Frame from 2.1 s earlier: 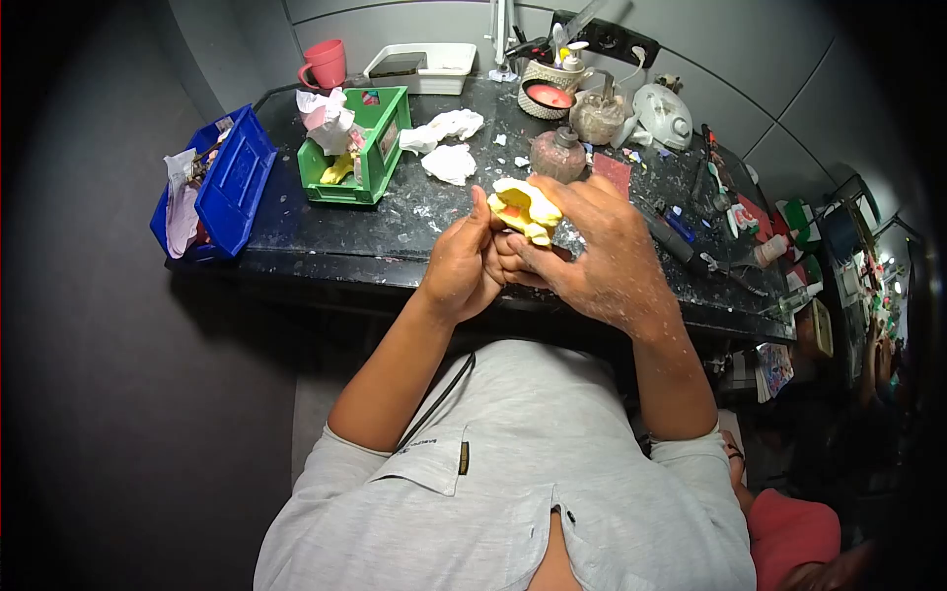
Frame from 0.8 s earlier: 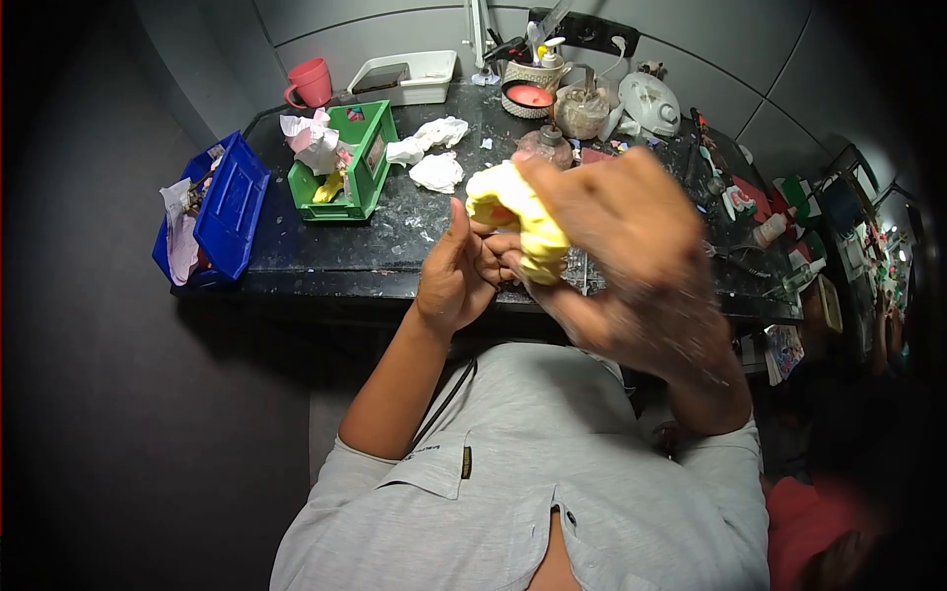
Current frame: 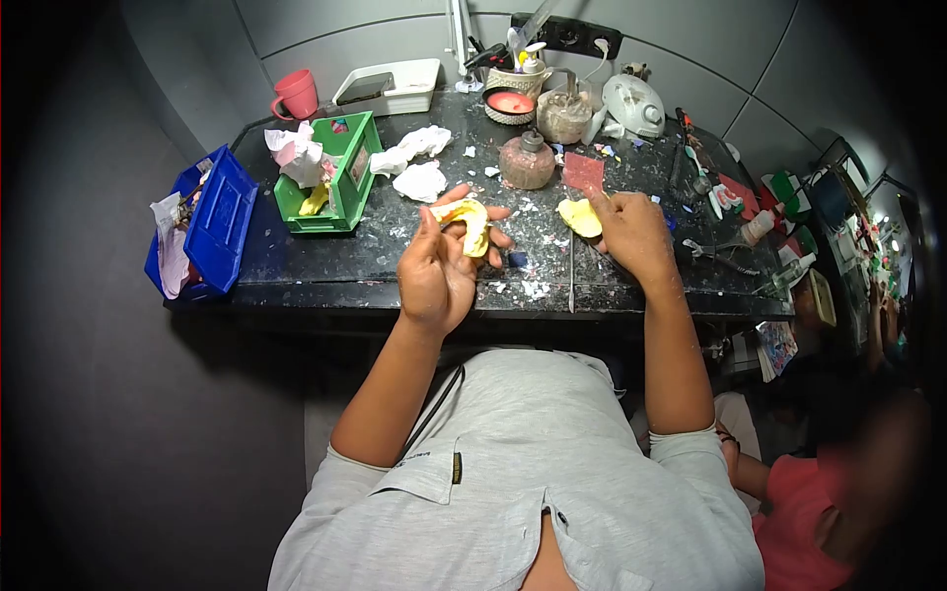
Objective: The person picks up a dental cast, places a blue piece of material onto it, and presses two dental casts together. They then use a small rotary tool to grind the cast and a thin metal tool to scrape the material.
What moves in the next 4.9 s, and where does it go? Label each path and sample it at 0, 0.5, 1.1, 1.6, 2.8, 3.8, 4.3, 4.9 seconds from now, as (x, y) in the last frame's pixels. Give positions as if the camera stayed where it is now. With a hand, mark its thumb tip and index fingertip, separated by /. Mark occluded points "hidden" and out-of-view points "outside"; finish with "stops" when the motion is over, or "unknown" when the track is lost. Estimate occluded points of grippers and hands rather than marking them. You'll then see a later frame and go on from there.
yellow horseshoe-shaped lower dental cast: (468, 222) (461, 221) (480, 227) (501, 238) (481, 271) stops
left hand: (418, 207)/(469, 183) (400, 207)/(461, 182) (429, 205)/(469, 184) (515, 241)/(493, 191) (371, 407)/(370, 409) (415, 394)/(407, 392) (368, 361)/(367, 364) (348, 188)/(323, 152)
right hand: (581, 200)/(593, 227) (523, 257)/(529, 252) (528, 245)/(531, 239) (624, 381)/(584, 340) (607, 382)/(614, 391) (608, 395)/(611, 408) (610, 376)/(612, 372) (620, 412)/(623, 404)

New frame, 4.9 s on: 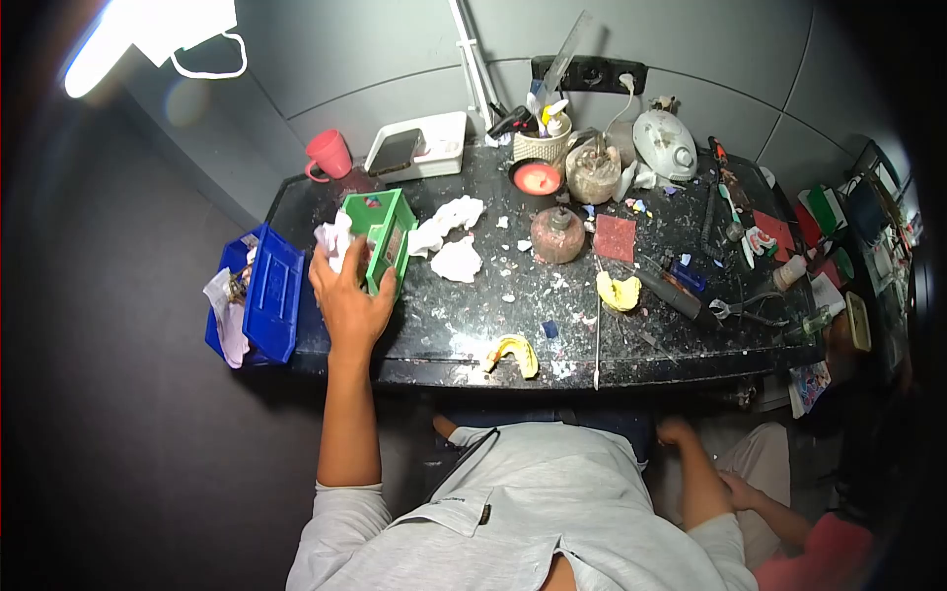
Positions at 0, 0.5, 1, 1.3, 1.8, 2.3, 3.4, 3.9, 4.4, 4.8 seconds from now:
yellow horseshoe-shaped lower dental cast: (513, 352) (513, 352) (513, 352) (513, 352) (510, 328) (552, 298) (559, 300) stops
small blue square of articulating paper: (549, 329) (549, 329) (549, 329) (549, 329) (559, 314) (575, 265) (565, 267) (559, 277) stops
green plastic bin with crumpled paper: (371, 241) (275, 300) (326, 278) stops
left hand: (389, 272)/(360, 239) (258, 331)/(254, 317) (354, 293)/(318, 260) (487, 374)/(480, 309) (502, 306)/(502, 303) (536, 268)/(545, 265) (549, 281)/(553, 274) (552, 298)/(558, 258) (549, 293)/(551, 251) (526, 246)/(563, 264)
right hand: (655, 444)/(659, 435) (781, 459)/(720, 287) (670, 368)/(671, 343) (603, 371)/(605, 355) (557, 302)/(560, 296) (576, 257)/(580, 262) (571, 266)/(572, 268) (566, 276)/(569, 277) (574, 283)/(577, 280) (577, 287)/(575, 279)

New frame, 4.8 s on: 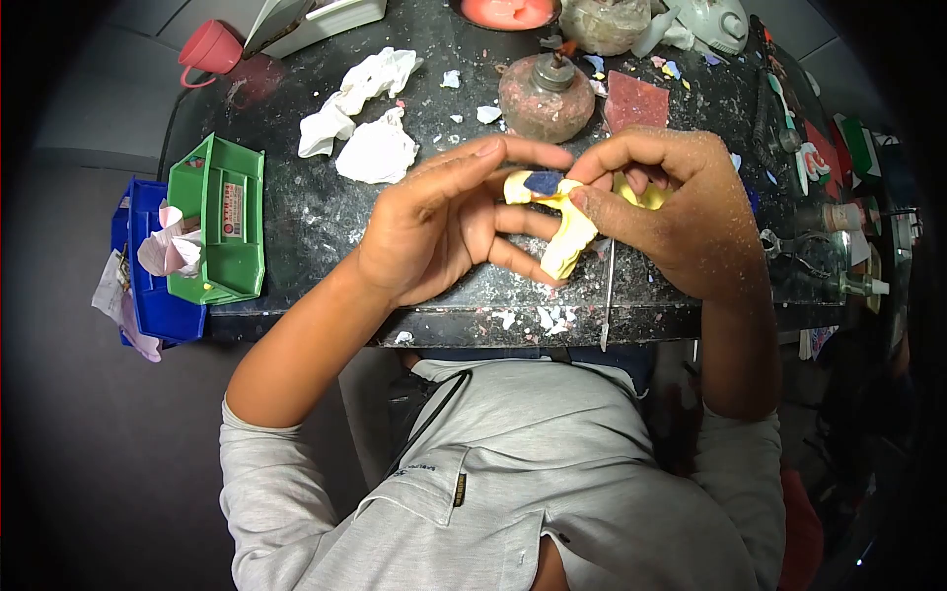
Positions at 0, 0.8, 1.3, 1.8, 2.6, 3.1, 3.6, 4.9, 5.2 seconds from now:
yellow horseshoe-shaped lower dental cast: (562, 214) (548, 162) (545, 154) (544, 150) (527, 162) (518, 157) (511, 159) (509, 152) (504, 149)
yellow upper dental cast: (639, 192) (663, 194) (718, 143) (653, 118) (569, 153) (556, 151) (547, 152) stops
small blue square of articulating paper: (543, 183) (501, 156) (494, 173) (515, 183) (527, 198) (527, 198) (519, 195) (518, 174) (516, 176)
left hand: (491, 129)/(561, 154) (468, 164)/(557, 113) (478, 206)/(536, 103) (527, 229)/(526, 103) (559, 236)/(525, 108) (556, 243)/(515, 97) (538, 228)/(509, 100) (535, 214)/(507, 93) (532, 205)/(507, 91)
right hand: (589, 204)/(584, 186) (647, 236)/(651, 169) (723, 84)/(702, 102) (677, 159)/(654, 59) (544, 238)/(577, 104) (562, 217)/(567, 95) (546, 220)/(544, 98) (545, 209)/(551, 99) (543, 211)/(549, 93)

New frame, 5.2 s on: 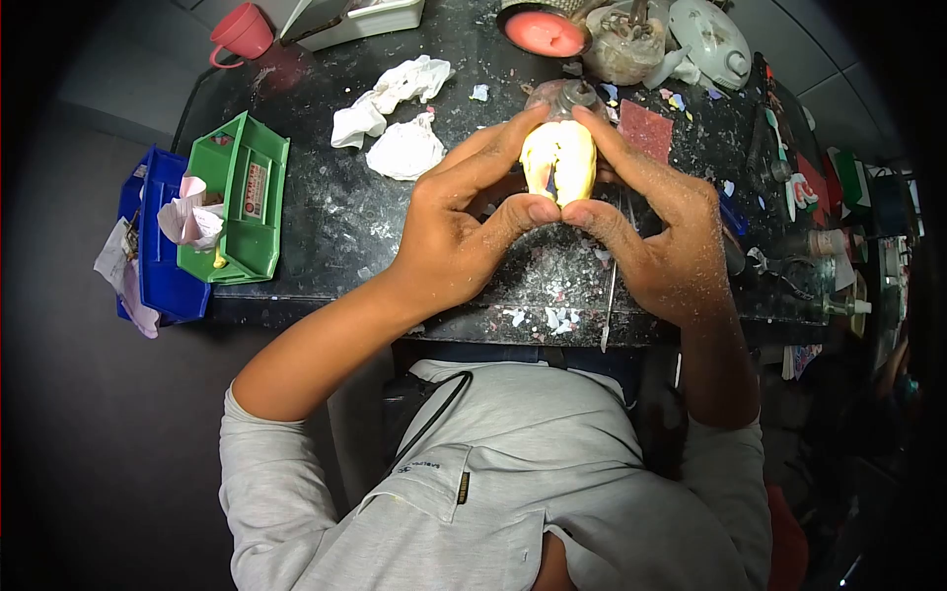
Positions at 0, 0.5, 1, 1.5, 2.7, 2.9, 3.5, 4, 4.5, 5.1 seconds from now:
yellow horseshoe-shaped lower dental cast: (539, 158) (539, 159) (537, 161) (536, 160) (533, 160) (535, 161) (534, 161) (537, 161) (536, 163) (506, 136)
yellow upper dental cast: (574, 160) (574, 160) (573, 163) (573, 163) (568, 163) (570, 165) (570, 165) (574, 165) (570, 167) (588, 200)
small blue square of articulating paper: (552, 180) (550, 183) (549, 180) (547, 179) (545, 177) (546, 177) (543, 177) (547, 177) (545, 179) (513, 213)
left hand: (559, 208)/(544, 109) (560, 214)/(545, 111) (558, 214)/(544, 114) (556, 212)/(542, 114) (555, 204)/(541, 118) (554, 206)/(541, 120) (554, 204)/(541, 124) (555, 205)/(542, 125) (556, 214)/(549, 130) (430, 95)/(514, 92)
right hand: (566, 215)/(580, 115) (565, 212)/(577, 120) (560, 213)/(575, 122) (563, 211)/(574, 121) (563, 210)/(570, 120) (563, 209)/(575, 118) (560, 210)/(573, 125) (563, 213)/(577, 122) (565, 213)/(574, 132) (621, 189)/(604, 175)

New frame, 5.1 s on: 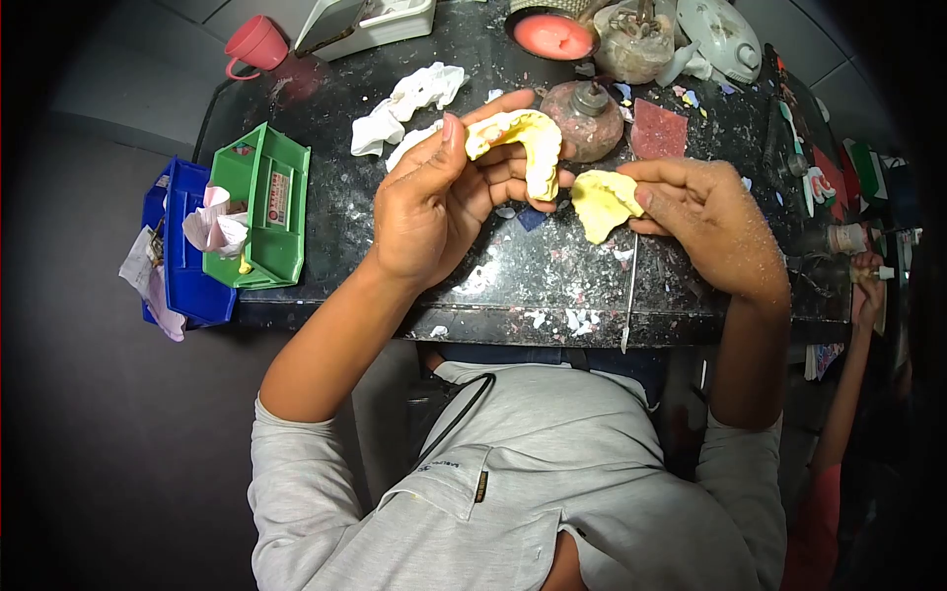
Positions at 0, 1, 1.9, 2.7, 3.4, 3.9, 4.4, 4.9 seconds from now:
yellow horseshoe-shaped lower dental cast: (521, 142) (569, 164) (582, 171) (575, 165) (572, 170) stops
yellow upper dental cast: (604, 202) (597, 235) stops
dark gray rotary handpiece: hidden (717, 139) (688, 151) (682, 154) (590, 183) (585, 186) stops
left hand: (443, 104)/(526, 97) (524, 160)/(569, 124) (546, 166)/(575, 135) (538, 160)/(568, 130) (555, 178)/(583, 138) stops
right hand: (637, 190)/(620, 176) (708, 148)/(705, 151) (688, 163)/(679, 138) (681, 167)/(666, 126) (629, 206)/(595, 164) (622, 208)/(588, 166) unknown

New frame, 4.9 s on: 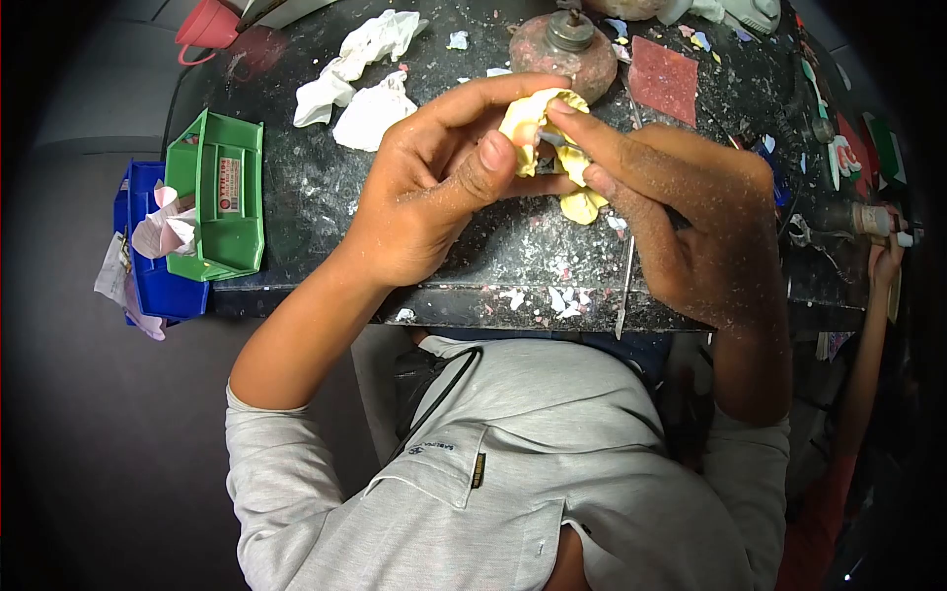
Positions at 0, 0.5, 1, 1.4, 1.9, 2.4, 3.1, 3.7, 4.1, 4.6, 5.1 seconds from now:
yellow horseshoe-shaped lower dental cast: (537, 126) (537, 126) (536, 126) (538, 125) (541, 125) (542, 123) (546, 126) (546, 126) (545, 127) (546, 126) (478, 228)
dark gray rotary handpiece: (559, 140) (558, 144) (555, 147) (556, 146) (556, 147) (561, 140) (561, 143) (564, 139) (561, 146) (562, 144) (545, 182)
left hand: (511, 133)/(556, 82) (503, 132)/(558, 84) (496, 123)/(555, 86) (498, 126)/(554, 86) (499, 128)/(553, 87) (508, 127)/(551, 86) (527, 140)/(560, 87) (510, 128)/(556, 91) (508, 126)/(554, 93) (497, 109)/(565, 90) (505, 125)/(522, 226)
right hand: (610, 171)/(563, 116) (611, 170)/(561, 120) (607, 175)/(561, 118) (609, 174)/(561, 117) (608, 176)/(562, 118) (611, 169)/(566, 118) (612, 176)/(567, 118) (618, 167)/(568, 114) (611, 170)/(564, 118) (613, 169)/(565, 119) (600, 201)/(540, 156)

